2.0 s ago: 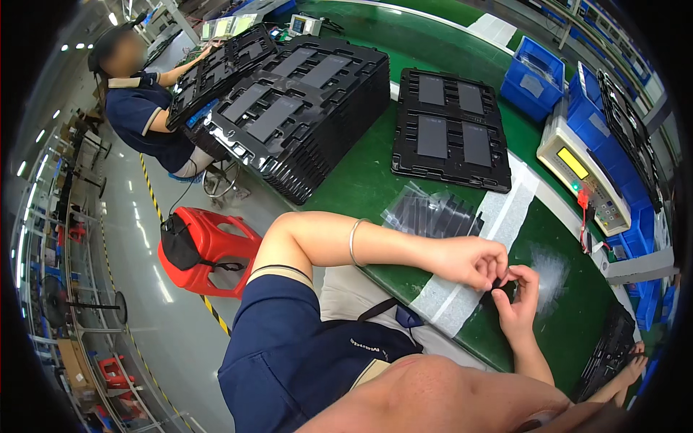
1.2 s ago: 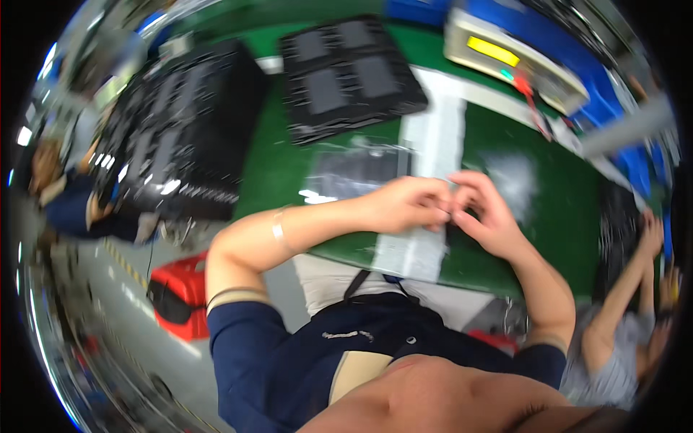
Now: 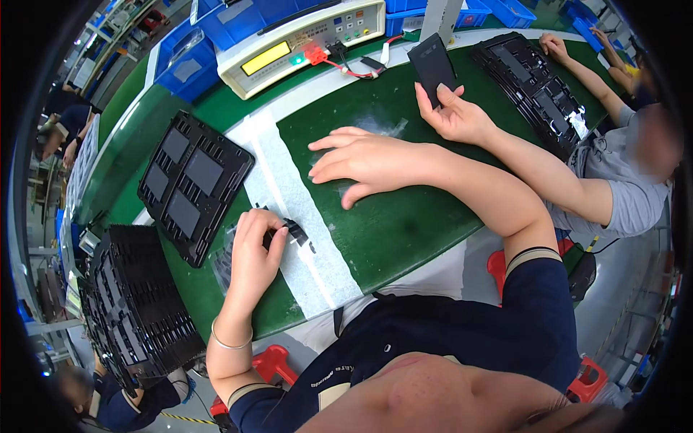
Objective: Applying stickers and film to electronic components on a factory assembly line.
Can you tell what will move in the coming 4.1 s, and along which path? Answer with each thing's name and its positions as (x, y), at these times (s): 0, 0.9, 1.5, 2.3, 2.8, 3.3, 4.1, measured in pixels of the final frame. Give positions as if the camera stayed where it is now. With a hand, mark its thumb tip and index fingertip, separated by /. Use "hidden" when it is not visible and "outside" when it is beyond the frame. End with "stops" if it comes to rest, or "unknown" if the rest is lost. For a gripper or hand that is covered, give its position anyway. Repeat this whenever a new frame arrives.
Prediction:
flat black battery: (433, 68) (314, 225) (327, 235) (339, 247) (316, 223) stops
left hand: (283, 234)/(276, 227) (312, 251)/(332, 244) (316, 258)/(336, 263) (321, 271)/(337, 266) (310, 246)/(315, 228) (311, 250)/(322, 235) (311, 249)/(323, 236)
right hand: (350, 201)/(315, 175) (311, 229)/(306, 200) (321, 245)/(312, 209) (313, 237)/(298, 207) (315, 207)/(310, 202) (320, 218)/(311, 207) (320, 217)/(313, 209)

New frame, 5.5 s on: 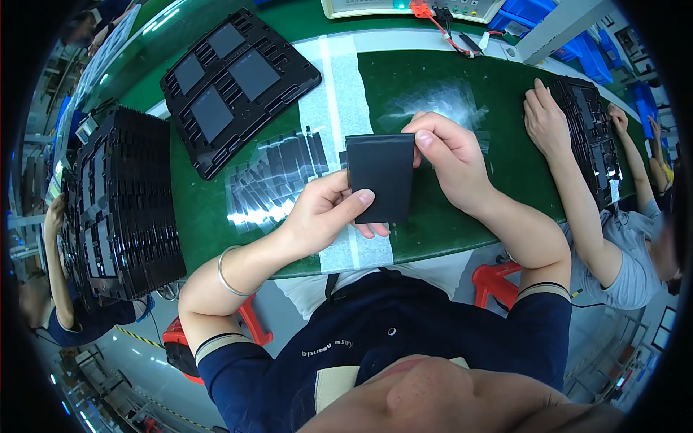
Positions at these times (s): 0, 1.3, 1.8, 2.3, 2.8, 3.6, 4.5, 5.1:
flat black battery: (380, 178) (390, 201) (371, 172) (373, 172) (367, 184) (358, 171) (439, 63) (466, 56)
left hand: (370, 193)/(383, 194) (380, 219)/(374, 221) (363, 190)/(375, 187) (362, 191)/(374, 184) (355, 191)/(367, 199) (342, 169)/(354, 173) (348, 167)/(353, 141) (348, 177)/(360, 172)
right hand: (416, 135)/(400, 144) (387, 173)/(388, 168) (416, 131)/(397, 125) (406, 157)/(402, 143) (395, 135)/(381, 133) (375, 116)/(360, 126) (454, 58)/(438, 43) (487, 43)/(473, 39)

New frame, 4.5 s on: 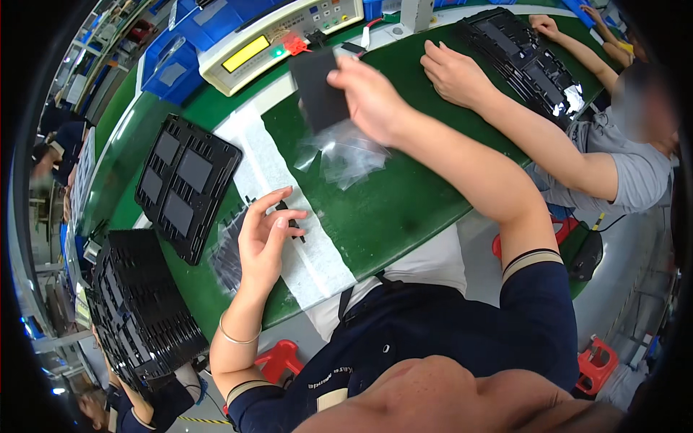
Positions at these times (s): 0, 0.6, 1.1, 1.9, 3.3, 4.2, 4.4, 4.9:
flat black battery: (321, 89) (356, 61) (359, 63) (379, 74) hidden hidden hidden hidden
left hand: (282, 218)/(282, 193) (291, 224)/(299, 215) (287, 220)/(296, 216) (312, 250)/(317, 248) (298, 239)/(280, 200) (303, 241)/(282, 198) (304, 239)/(284, 197) (229, 193)/(221, 181)
right hand: (329, 77)/(312, 72) (363, 40)/(350, 44) (360, 41)/(346, 46) (363, 71)/(358, 50) (310, 219)/(266, 181) (313, 192)/(277, 192) (312, 193)/(287, 193) (310, 184)/(297, 189)

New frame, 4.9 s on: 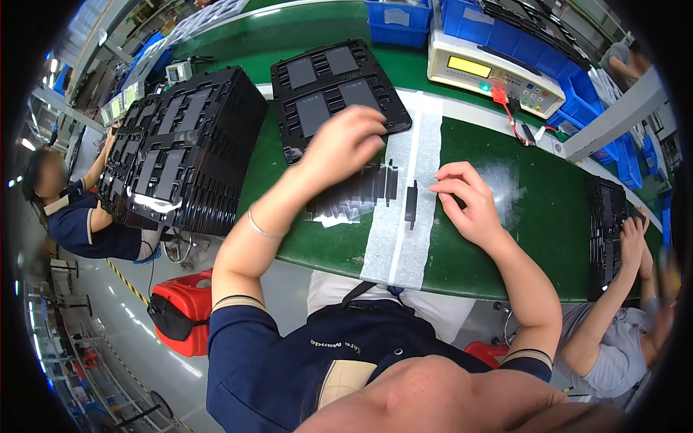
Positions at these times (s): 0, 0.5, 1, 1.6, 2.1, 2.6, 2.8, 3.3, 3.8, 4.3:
flat black battery: (301, 71) (291, 71) (284, 53) (451, 185) (436, 200) (438, 203) (439, 203) (438, 203) (436, 202) (433, 196)
left hand: (374, 143)/(376, 129) (292, 81)/(287, 66) (281, 51)/(277, 46) (428, 202)/(442, 163) (422, 195)/(423, 213) stops
right hand: (444, 194)/(435, 189) (425, 201)/(422, 194) (414, 195)/(406, 186) (453, 156)/(447, 161) (449, 170)/(447, 179) (453, 170)/(448, 179) (454, 170)/(451, 179) (457, 167)/(454, 180) (640, 185)/(649, 189) (644, 209)/(646, 212)

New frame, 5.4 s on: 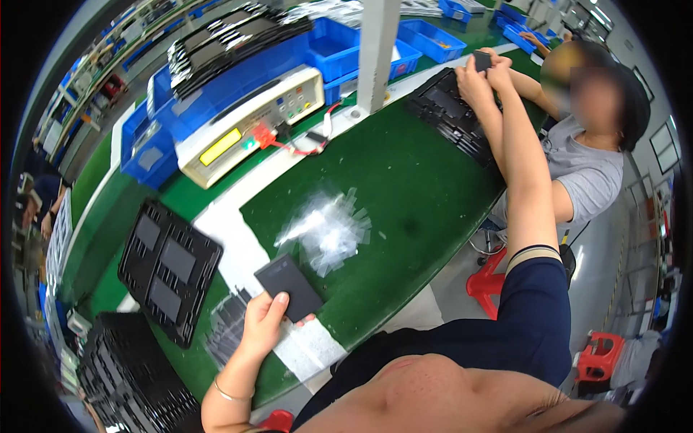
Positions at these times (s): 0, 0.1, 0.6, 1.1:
right hand: (467, 66)/(475, 56) (462, 57)/(473, 49) (262, 258)/(253, 253) (280, 273)/(283, 268)

